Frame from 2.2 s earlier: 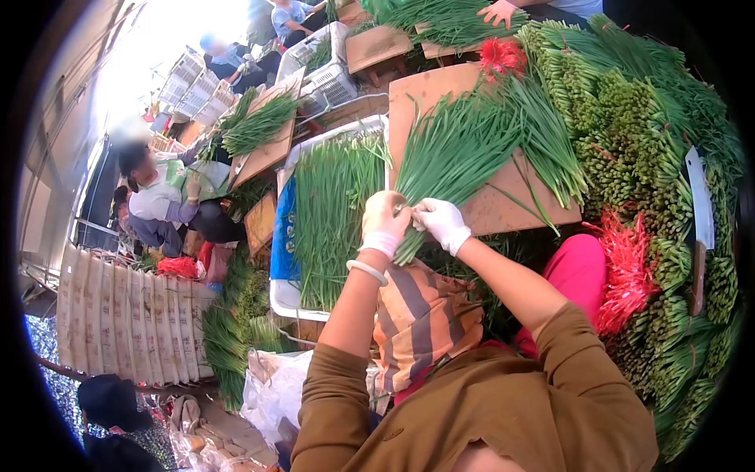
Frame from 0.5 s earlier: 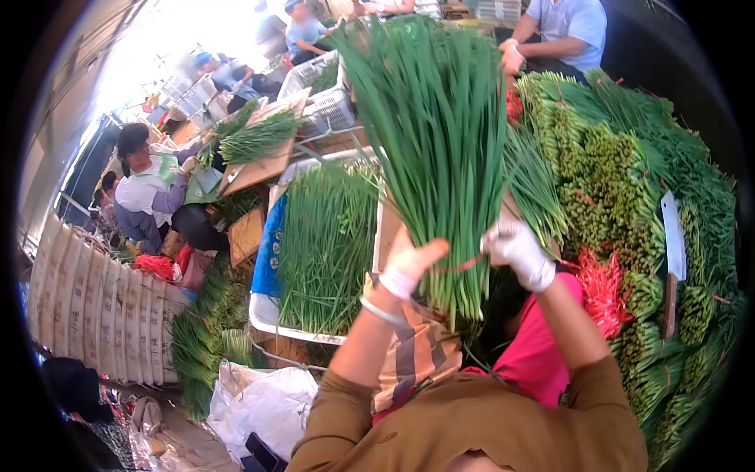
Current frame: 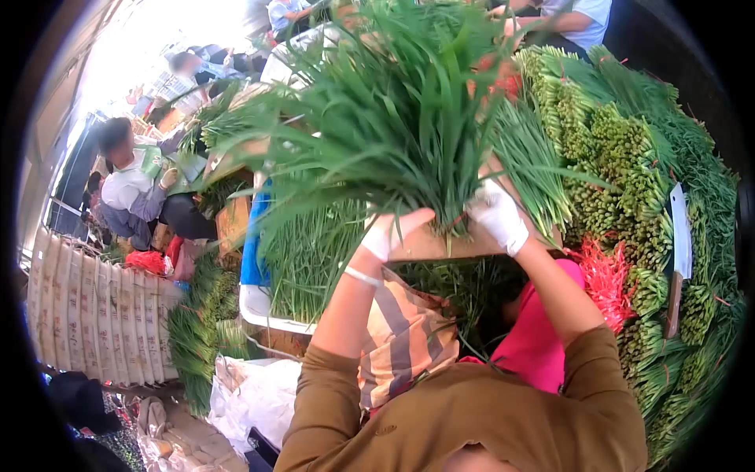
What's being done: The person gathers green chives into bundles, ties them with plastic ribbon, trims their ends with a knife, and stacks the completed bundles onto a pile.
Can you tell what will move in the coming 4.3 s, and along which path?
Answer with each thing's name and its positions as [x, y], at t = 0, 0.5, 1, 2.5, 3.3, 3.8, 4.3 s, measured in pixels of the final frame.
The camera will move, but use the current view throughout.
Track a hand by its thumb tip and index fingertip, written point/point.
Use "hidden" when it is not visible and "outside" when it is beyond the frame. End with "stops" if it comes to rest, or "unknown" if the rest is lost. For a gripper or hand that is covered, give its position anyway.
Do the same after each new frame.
large bundle of green chives: [415, 130] [407, 134] [428, 192] [423, 193] stops
red plastic ribbon: [453, 223] [448, 225] [444, 226] [441, 224] [438, 227] stops
left hand: [423, 216]/[421, 192] [431, 212]/[424, 190] [398, 229]/[391, 231] [424, 327]/[423, 316] [433, 259]/[421, 264] [439, 265]/[436, 267] [419, 254]/[411, 246]
right hand: [467, 206]/[473, 207] [463, 201]/[466, 200] [466, 219]/[468, 222] [460, 210]/[458, 210] stops

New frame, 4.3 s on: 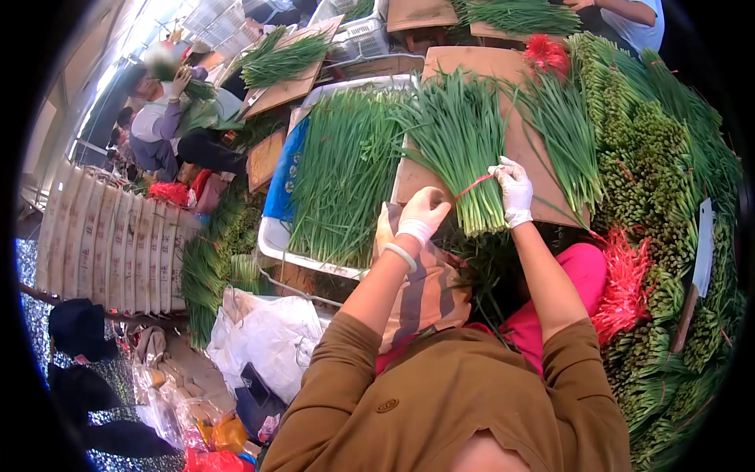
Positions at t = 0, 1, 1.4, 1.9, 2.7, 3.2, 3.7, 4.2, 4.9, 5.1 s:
large bundle of green chives: [460, 147] [459, 146] [462, 147] [465, 143] [479, 85] [472, 76] [473, 142] [469, 142] [490, 129] [491, 130]
red plastic ribbon: [474, 185] [474, 178] [475, 178] [477, 177] [477, 190] [477, 183] [476, 178] [472, 176] [447, 162] [447, 163]
left hand: [448, 203]/[442, 195] [290, 203]/[279, 206] [192, 280]/[191, 282] [424, 177]/[424, 179] [466, 144]/[448, 108] [458, 147]/[450, 126] [427, 183]/[425, 177] [446, 179]/[447, 175] [392, 204]/[400, 193] [382, 170]/[383, 156]
right hand: [496, 171]/[494, 169] [501, 168]/[497, 169] [497, 168]/[497, 163] [503, 174]/[500, 171] [495, 180]/[501, 183] [489, 167]/[492, 167] [505, 181]/[501, 178] [499, 174]/[500, 169] [447, 148]/[448, 149] [446, 148]/[448, 150]

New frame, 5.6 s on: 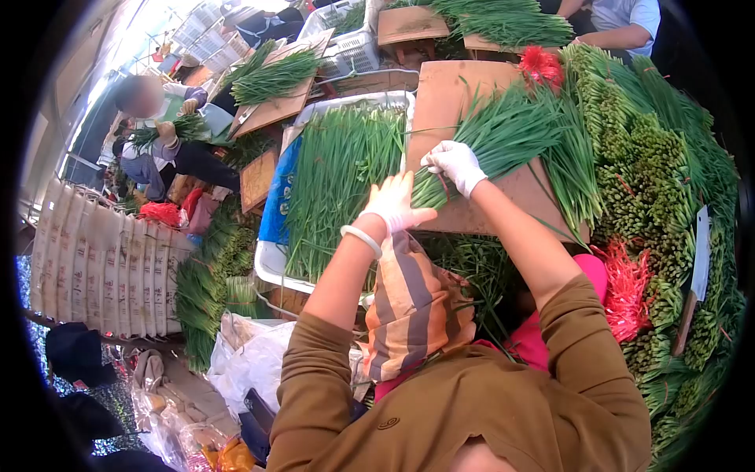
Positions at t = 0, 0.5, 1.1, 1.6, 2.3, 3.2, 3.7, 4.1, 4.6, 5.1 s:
large bundle of green chives: [490, 142] [482, 148] [501, 143] [504, 143] [495, 152] [468, 188] [441, 183] [420, 175] [397, 197] [398, 205]
red plastic ribbon: [439, 175] [444, 191] [447, 192] [449, 193] [451, 191] [508, 194] hidden hidden hidden hidden
cleaver with wooden handle: [698, 269] [698, 269] [698, 269] [698, 269] [698, 269] [698, 269] [700, 266] hidden [544, 205] [572, 206]
left hand: [429, 216]/[407, 172] [448, 203]/[420, 170] [458, 205]/[443, 164] [448, 197]/[443, 165] [447, 160]/[433, 155] [485, 258]/[486, 221] [501, 217]/[526, 173] [478, 196]/[492, 145] [492, 216]/[486, 163] [490, 213]/[483, 159]
right hand: [428, 158]/[429, 159] [460, 208]/[460, 213] [457, 171]/[457, 174] [455, 214]/[456, 218] [482, 210]/[467, 213] [681, 271]/[689, 255] [687, 302]/[707, 284] [714, 316]/[725, 303] [542, 249]/[545, 246] [574, 227]/[575, 224]

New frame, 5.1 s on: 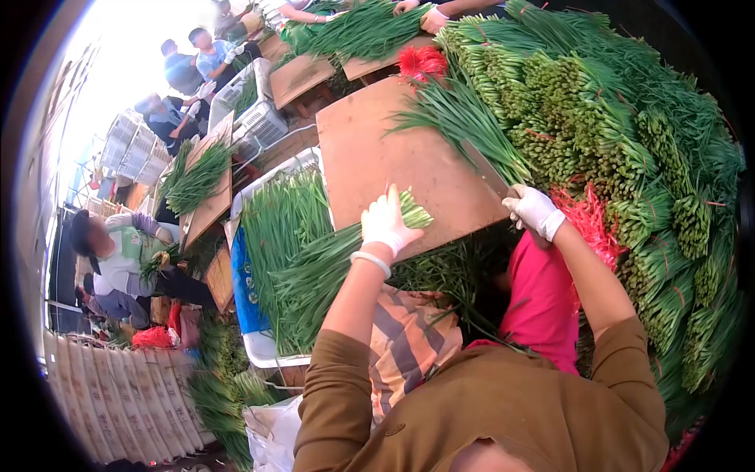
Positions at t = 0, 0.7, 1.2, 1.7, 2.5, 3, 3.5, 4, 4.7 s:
large bundle of green chives: [333, 262] [331, 259] [332, 261] [341, 263] [345, 255] [314, 246] [370, 273] [716, 234] hidden
red plastic ribbon: hidden hidden hidden hidden hidden [302, 217] [276, 178] hidden hidden
cleaver with wooden handle: [495, 183] [441, 218] [426, 214] [409, 194] [434, 177] [470, 197] stops
left hand: [417, 230]/[389, 185] [414, 219]/[397, 196] [411, 218]/[395, 198] [419, 221]/[399, 201] [390, 261]/[370, 213] [330, 228]/[278, 185] [281, 283]/[311, 180] [490, 324]/[499, 299] [458, 305]/[455, 278]
right hand: [504, 203]/[505, 197] [457, 248]/[463, 243] [441, 243]/[452, 242] [416, 214]/[424, 221] [453, 212]/[453, 186] [416, 217]/[411, 173] [403, 347]/[427, 212] [700, 305]/[702, 248] unknown

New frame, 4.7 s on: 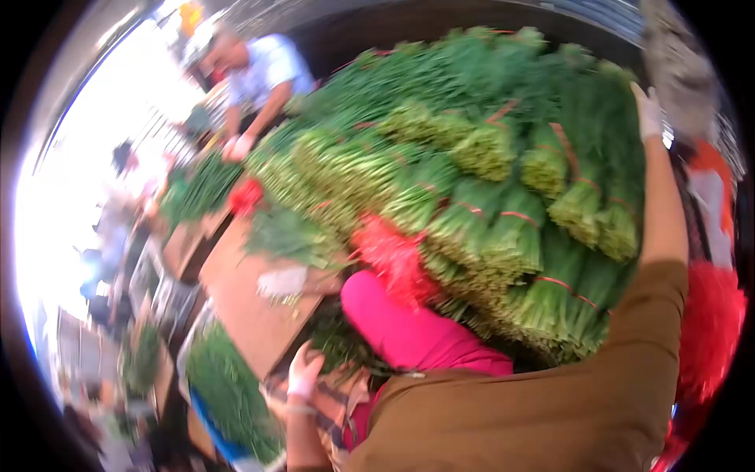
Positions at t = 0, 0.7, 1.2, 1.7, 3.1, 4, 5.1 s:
cleaver with wooden handle: [293, 282] [279, 288] [257, 241] [281, 223] [320, 254] [347, 134] [354, 135]
small bunch of loose chives: [293, 236] [293, 236] [293, 236] [293, 236] [293, 236] [293, 236] [277, 236]
left hand: [322, 359]/[313, 342] [324, 380]/[314, 363] [318, 337]/[313, 324] [298, 280]/[289, 264] [280, 285]/[278, 277] [320, 356]/[320, 348] [298, 251]/[290, 237]
right hand: [633, 82]/[647, 84] [310, 294]/[298, 275] [289, 260]/[282, 243] [308, 257]/[307, 245] [347, 251]/[337, 241] [375, 157]/[354, 139] [303, 221]/[306, 218]

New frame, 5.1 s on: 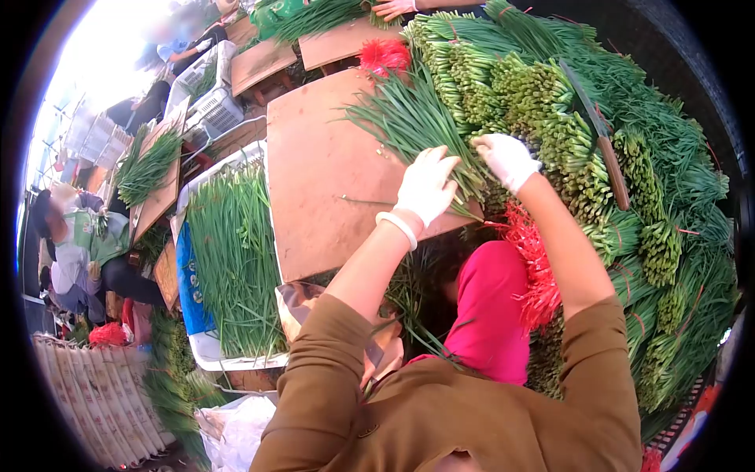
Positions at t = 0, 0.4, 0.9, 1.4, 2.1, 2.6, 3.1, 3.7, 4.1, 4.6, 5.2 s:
small bunch of loose chives: [415, 130] [401, 141] [370, 162] [357, 174] [380, 224] [375, 249] [363, 204] [367, 131] [370, 145] [275, 323] [262, 335]
left hand: [453, 182]/[455, 157] [363, 204]/[348, 202] [354, 184]/[332, 189] [354, 199]/[336, 197] [391, 295]/[383, 273] [389, 290]/[396, 282] [383, 279]/[376, 247] [366, 186]/[359, 150] [367, 249]/[349, 193] [293, 353]/[291, 329] [266, 344]/[258, 326]
right hand: [476, 147]/[476, 144] [415, 175]/[427, 152] [377, 165]/[395, 154] [375, 197]/[388, 186] [401, 278]/[395, 270] [396, 275]/[394, 272] [368, 256]/[361, 242] [341, 181]/[341, 155] [347, 211]/[344, 197] [217, 288]/[220, 251] [235, 257]/[239, 254]

